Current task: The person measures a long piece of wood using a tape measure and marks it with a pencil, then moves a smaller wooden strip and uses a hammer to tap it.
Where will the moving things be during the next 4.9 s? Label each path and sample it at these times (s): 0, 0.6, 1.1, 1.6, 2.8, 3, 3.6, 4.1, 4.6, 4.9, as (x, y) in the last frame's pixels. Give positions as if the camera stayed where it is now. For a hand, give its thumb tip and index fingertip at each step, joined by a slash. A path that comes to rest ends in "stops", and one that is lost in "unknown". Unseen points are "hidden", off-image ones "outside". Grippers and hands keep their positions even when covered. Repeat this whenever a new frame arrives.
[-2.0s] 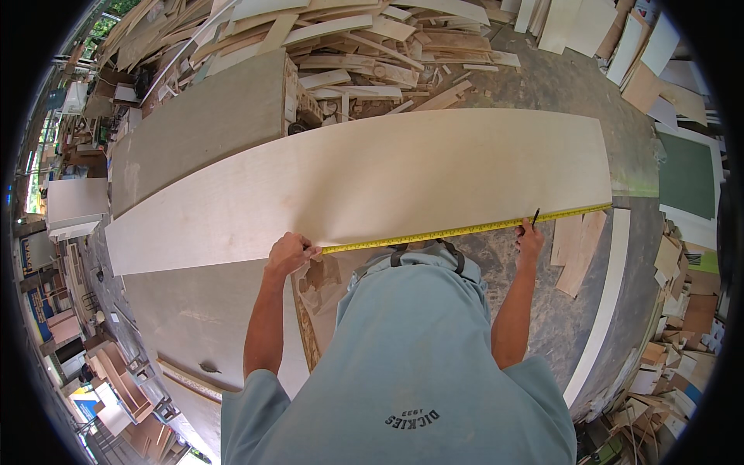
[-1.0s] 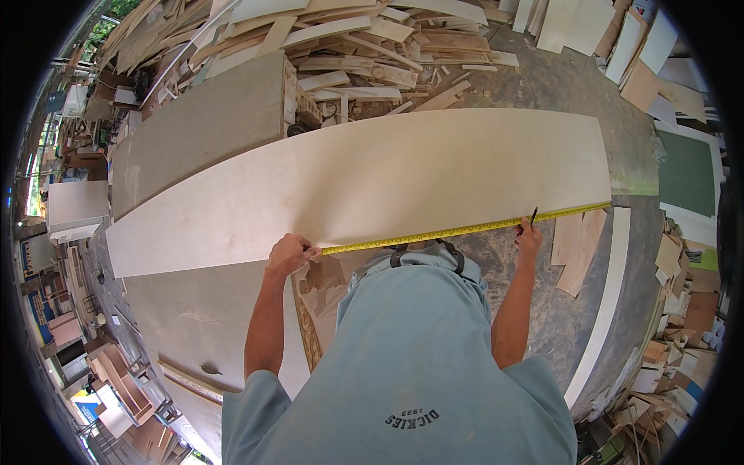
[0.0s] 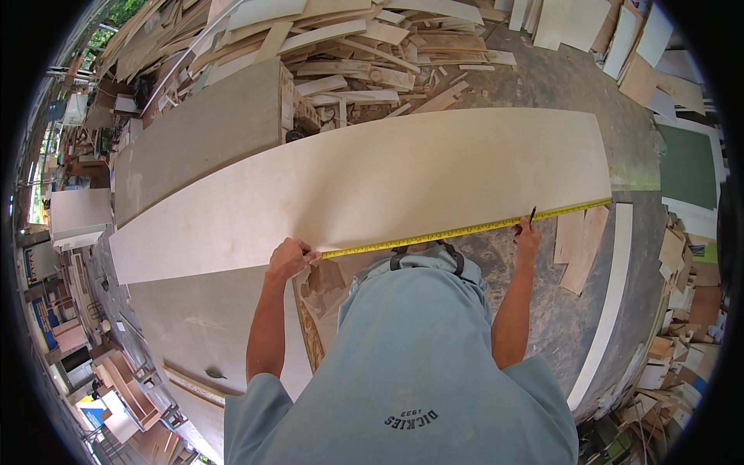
black tape measure with yellow blade: (306, 255) (306, 255) (297, 254) (351, 247) (397, 312) (398, 325) (400, 410) (379, 428) (364, 440) (354, 455)
black pencil: (531, 216) (531, 217) (524, 219) (522, 210) (436, 197) (404, 220) (369, 380) (365, 421) (342, 440) (333, 455)
left hand: (319, 254)/(309, 258) (318, 255)/(310, 257) (311, 256)/(302, 261) (367, 246)/(358, 250) (391, 306)/(391, 306) (394, 321)/(394, 319) (387, 411)/(386, 404) (367, 430)/(364, 425) (349, 448)/(349, 444) (341, 462)/(342, 459)
right hand: (523, 216)/(517, 223) (522, 215)/(516, 224) (516, 216)/(509, 227) (506, 210)/(506, 217) (430, 207)/(432, 210) (402, 227)/(407, 228) (373, 380)/(371, 377) (368, 418)/(364, 419) (336, 434)/(326, 434) (314, 410)/(307, 404)

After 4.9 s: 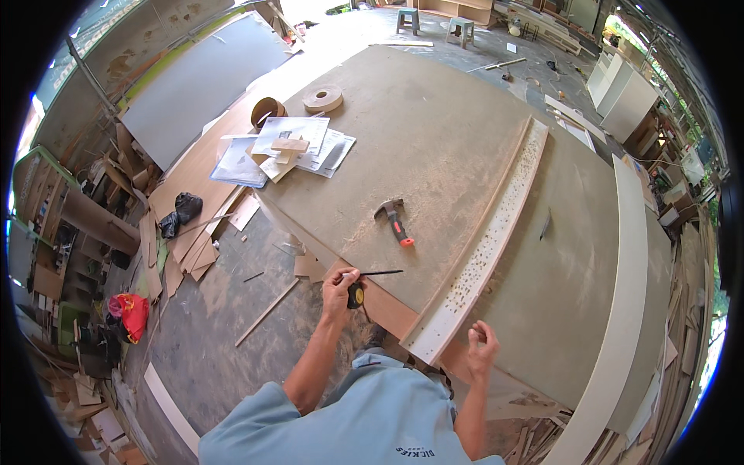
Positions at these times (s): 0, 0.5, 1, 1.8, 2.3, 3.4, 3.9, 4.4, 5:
black tape measure with yellow blade: (355, 295) (366, 269) (316, 216) (331, 196) (331, 196) (331, 198) (350, 205) (468, 393) (541, 443)
black pencil: (378, 273) (393, 259) (333, 198) (338, 175) (346, 177) (407, 275) (413, 269) (481, 405) outside
left hand: (357, 272)/(357, 272) (376, 251)/(377, 251) (322, 201)/(322, 203) (327, 177)/(325, 176) (330, 177)/(328, 175) (341, 206)/(329, 188) (358, 214)/(356, 207) (461, 397)/(480, 392) (533, 436)/(538, 432)
right hand: (471, 331)/(477, 324) (449, 328)/(454, 323) (444, 333)/(449, 328) (431, 332)/(438, 330) (431, 335)/(438, 334) (412, 288)/(414, 280) (411, 282)/(413, 280) (466, 401)/(469, 398) outside

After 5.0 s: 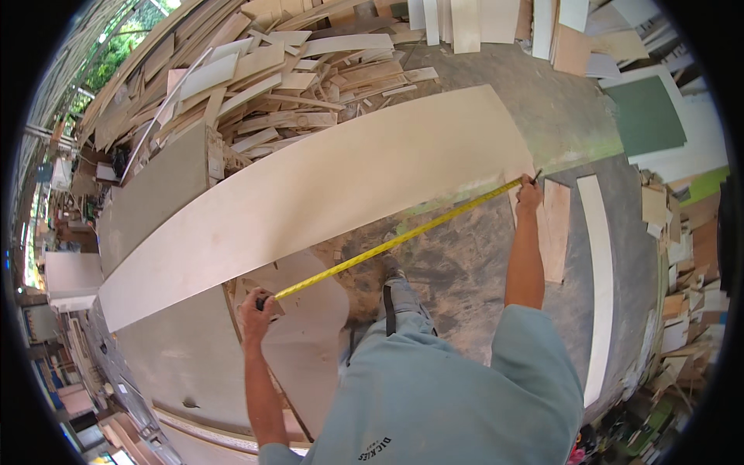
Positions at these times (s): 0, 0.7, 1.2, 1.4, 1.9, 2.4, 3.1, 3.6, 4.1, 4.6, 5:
black tape measure with yellow blade: (263, 302) (257, 286) (260, 274) (260, 268) (264, 266) (266, 265) (276, 266) (279, 265) (278, 265) (273, 264) (280, 250)
black pencil: (536, 177) (548, 164) (546, 164) (547, 164) (545, 161) (526, 171) (520, 172) (517, 174) (516, 175) (511, 176) (520, 182)
left hand: (273, 299)/(266, 293) (263, 279)/(254, 281) (265, 270)/(256, 273) (268, 267)/(256, 271) (270, 263)/(256, 264) (271, 264)/(259, 268) (273, 265)/(263, 269) (273, 264)/(264, 268) (274, 264)/(263, 268) (274, 264)/(262, 266) (282, 265)/(272, 266)
right hand: (524, 175)/(522, 179) (540, 158)/(537, 165) (541, 158)/(539, 164) (541, 159)/(540, 164) (538, 159)/(538, 169) (511, 168)/(526, 176) (506, 173)/(516, 178) (506, 175)/(513, 180) (505, 176)/(511, 181) (500, 175)/(507, 181) (502, 174)/(503, 175)

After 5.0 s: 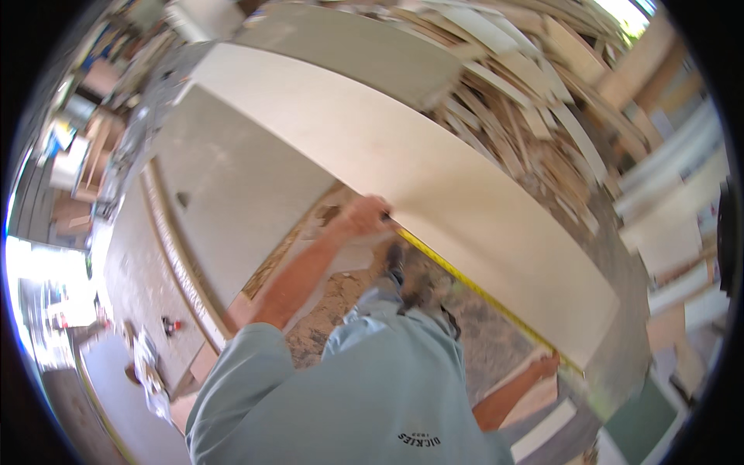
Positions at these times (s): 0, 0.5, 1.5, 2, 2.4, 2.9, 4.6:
black tape measure with yellow blade: (384, 216) (372, 299) (186, 370) (192, 367) (191, 368) (186, 364) (231, 385)
black pencil: (555, 358) (426, 281) (178, 358) (167, 367) (160, 380) stops
claw hammer with red and black handle: (172, 325) (172, 325) (172, 325) (172, 325) (178, 341) (178, 337) (182, 353)
T-shaped wooden guide with speckled white strip: (174, 256) (174, 256) (174, 256) (174, 256) (174, 256) (174, 256) (161, 280)
left hand: (382, 235)/(371, 224) (382, 296)/(382, 293) (188, 365)/(180, 367) (191, 357)/(184, 359) (189, 358)/(184, 360) (186, 360)/(180, 362) (225, 375)/(228, 368)
right hand: (552, 340)/(551, 341) (421, 275)/(423, 273) (187, 345)/(189, 343) (173, 361)/(176, 360) (170, 349)/(166, 341) (184, 345)/(183, 334) (184, 368)/(187, 359)

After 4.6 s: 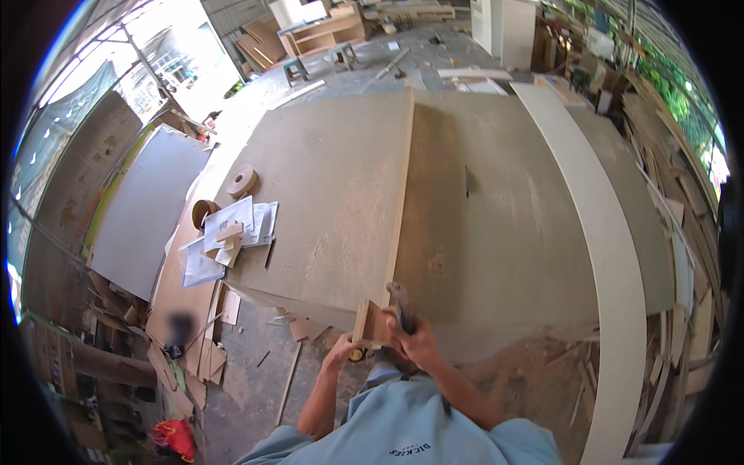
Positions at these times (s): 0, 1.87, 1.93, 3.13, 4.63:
black tape measure with yellow blade: (357, 353) (349, 346) (347, 348) hidden (283, 368)
claw hammer with red and black handle: (402, 308) (404, 289) (404, 288) (396, 276) (368, 221)
T-shaped wooden guide with speckled white strip: (401, 203) (392, 205) (390, 209) (339, 233) (336, 220)
left hand: (367, 343)/(371, 337) (361, 343)/(373, 337) (361, 344)/(372, 338) (285, 368)/(295, 364) (288, 378)/(300, 374)
right hand: (392, 323)/(392, 312) (404, 282)/(400, 290) (411, 278)/(406, 284) (397, 272)/(391, 278) (374, 218)/(365, 228)

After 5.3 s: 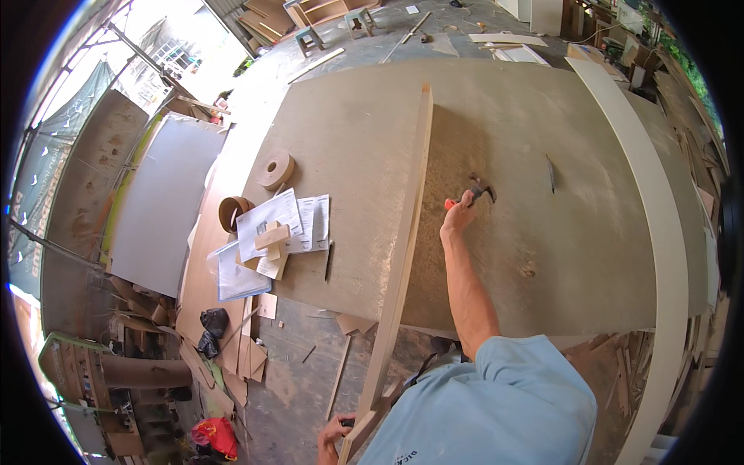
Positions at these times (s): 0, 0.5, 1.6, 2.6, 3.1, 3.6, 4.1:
black tape measure with yellow blade: (346, 423) (348, 432) (351, 352) (337, 339) (340, 339) (332, 338) (308, 333)
black pencil: (329, 260) (329, 260) (329, 260) (329, 260) (329, 278) (349, 244) (344, 246)
claw hammer with red and black handle: (470, 196) (445, 178) (443, 224) stops
T-shaped wooden guide with speckled white strip: (409, 227) (394, 232) (380, 211) (349, 205) (346, 207) (343, 202) (334, 199)
left hand: (349, 428)/(358, 420) (355, 437)/(358, 425) (369, 354)/(336, 339) (352, 338)/(325, 326) (354, 338)/(333, 329) (346, 337)/(325, 328) (323, 331)/(304, 325)
right hand: (469, 191)/(458, 198) (440, 172)/(432, 178) (445, 223)/(445, 235) (330, 259)/(337, 243) (335, 264)/(343, 238) (359, 217)/(362, 219) (345, 247)/(352, 247)

